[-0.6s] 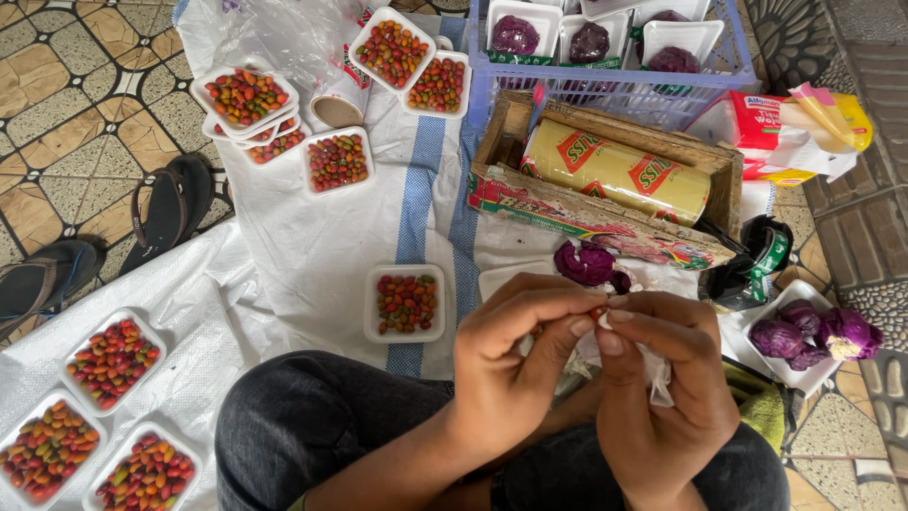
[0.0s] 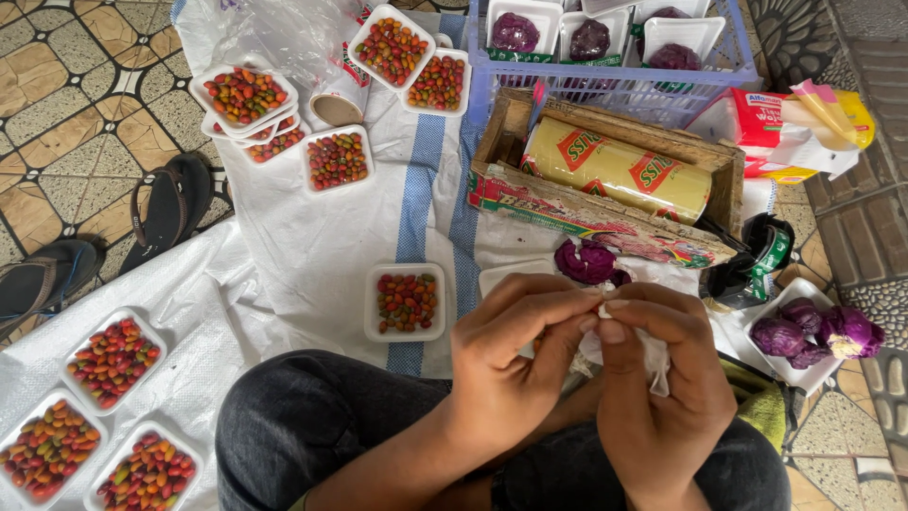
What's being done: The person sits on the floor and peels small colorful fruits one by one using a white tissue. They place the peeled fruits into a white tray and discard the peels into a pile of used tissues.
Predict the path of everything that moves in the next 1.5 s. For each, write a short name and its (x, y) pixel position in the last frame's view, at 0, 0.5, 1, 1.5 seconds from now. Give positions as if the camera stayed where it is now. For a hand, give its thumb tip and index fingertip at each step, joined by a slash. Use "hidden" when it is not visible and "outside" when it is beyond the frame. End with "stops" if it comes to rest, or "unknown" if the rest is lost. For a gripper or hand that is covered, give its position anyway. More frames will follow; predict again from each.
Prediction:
small red-orange fruit: (596, 311) (600, 317) (614, 326) (606, 322)
left hand: (586, 311)/(595, 297) (587, 309)/(601, 296) (599, 325)/(610, 314) (597, 322)/(605, 311)
right hand: (615, 319)/(616, 314) (620, 317)/(624, 314) (634, 316)/(636, 305) (626, 319)/(627, 314)

